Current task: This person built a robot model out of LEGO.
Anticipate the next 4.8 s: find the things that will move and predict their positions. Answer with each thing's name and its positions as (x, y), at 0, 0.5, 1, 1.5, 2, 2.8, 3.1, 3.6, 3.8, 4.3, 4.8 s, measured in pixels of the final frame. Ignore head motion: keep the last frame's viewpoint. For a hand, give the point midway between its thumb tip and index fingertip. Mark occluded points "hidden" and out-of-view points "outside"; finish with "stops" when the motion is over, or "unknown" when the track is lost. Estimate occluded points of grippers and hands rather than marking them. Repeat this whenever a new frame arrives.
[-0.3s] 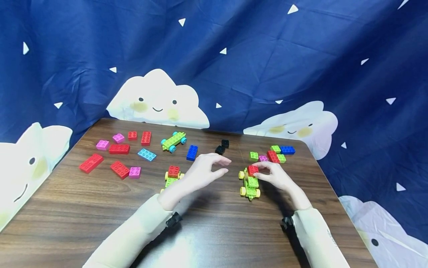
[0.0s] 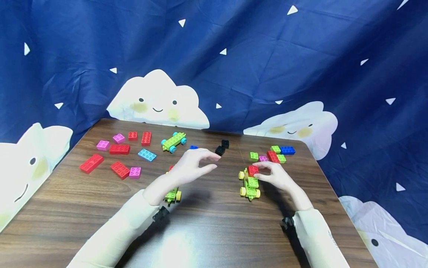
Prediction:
light blue flat LEGO brick: (147, 155) (147, 155) (147, 155) (147, 155) (148, 154) (148, 155) (151, 154) (156, 149) (162, 146) (181, 147) (197, 160)
left hand: (223, 161) (189, 147) (163, 141) (157, 150) (153, 155) (153, 155) (155, 155) (161, 149) (167, 147) (187, 149) (203, 162)
right hand: (258, 170) (259, 165) (252, 163) (244, 164) (255, 163) (256, 168) (256, 168) (256, 167) (256, 167) (249, 160) (223, 163)

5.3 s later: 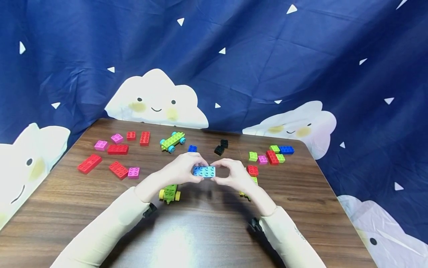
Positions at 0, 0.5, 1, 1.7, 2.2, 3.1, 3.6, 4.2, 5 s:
light blue flat LEGO brick: (204, 172) (209, 175) (210, 178) (211, 193) (208, 202) stops
left hand: (210, 173) (211, 176) (210, 180) (210, 195) (207, 203) (207, 205) (208, 202) (201, 171) (147, 150)
right hand: (216, 172) (221, 175) (222, 179) (222, 193) (220, 203) unknown

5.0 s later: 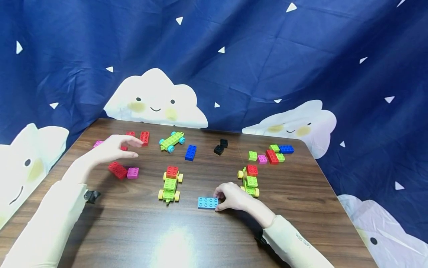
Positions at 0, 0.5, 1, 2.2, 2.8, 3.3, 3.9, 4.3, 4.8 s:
red 2x4 LEGO brick: (118, 170) (118, 170) (118, 170) (118, 167) (131, 155) (155, 156) (184, 178) (195, 189) (199, 192)
left hand: (146, 150) (131, 160) (130, 168) (128, 168) (141, 158) (165, 159) (192, 181) (202, 192) (206, 196)
right hand: (220, 204) (220, 204) (220, 204) (220, 204) (219, 204) (216, 203) (216, 204) (214, 200) (211, 195)

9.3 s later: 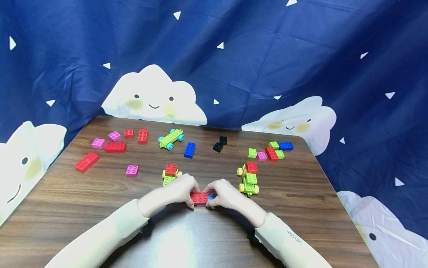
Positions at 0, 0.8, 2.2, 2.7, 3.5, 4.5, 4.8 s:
red 2x4 LEGO brick: (87, 162) (87, 162) (87, 162) (87, 162) (87, 162) (88, 160) (96, 154)
left hand: (202, 201) (201, 201) (140, 142) (108, 138) (96, 157) (93, 160) (103, 152)

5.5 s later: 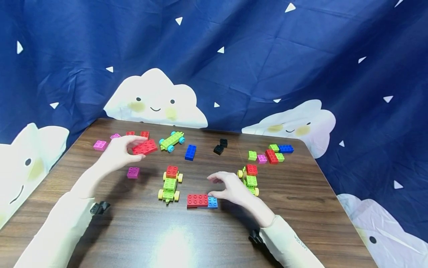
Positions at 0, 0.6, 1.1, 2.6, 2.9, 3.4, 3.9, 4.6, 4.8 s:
red 2x4 LEGO brick: (144, 147) (190, 165) (203, 176) (218, 189) (219, 192) (219, 196) stops
left hand: (151, 148) (196, 162) (210, 173) (218, 189) (217, 193) (216, 197) stops
right hand: (213, 186) (216, 170) (215, 175) (223, 190) (223, 194) (224, 196) (223, 198) stops

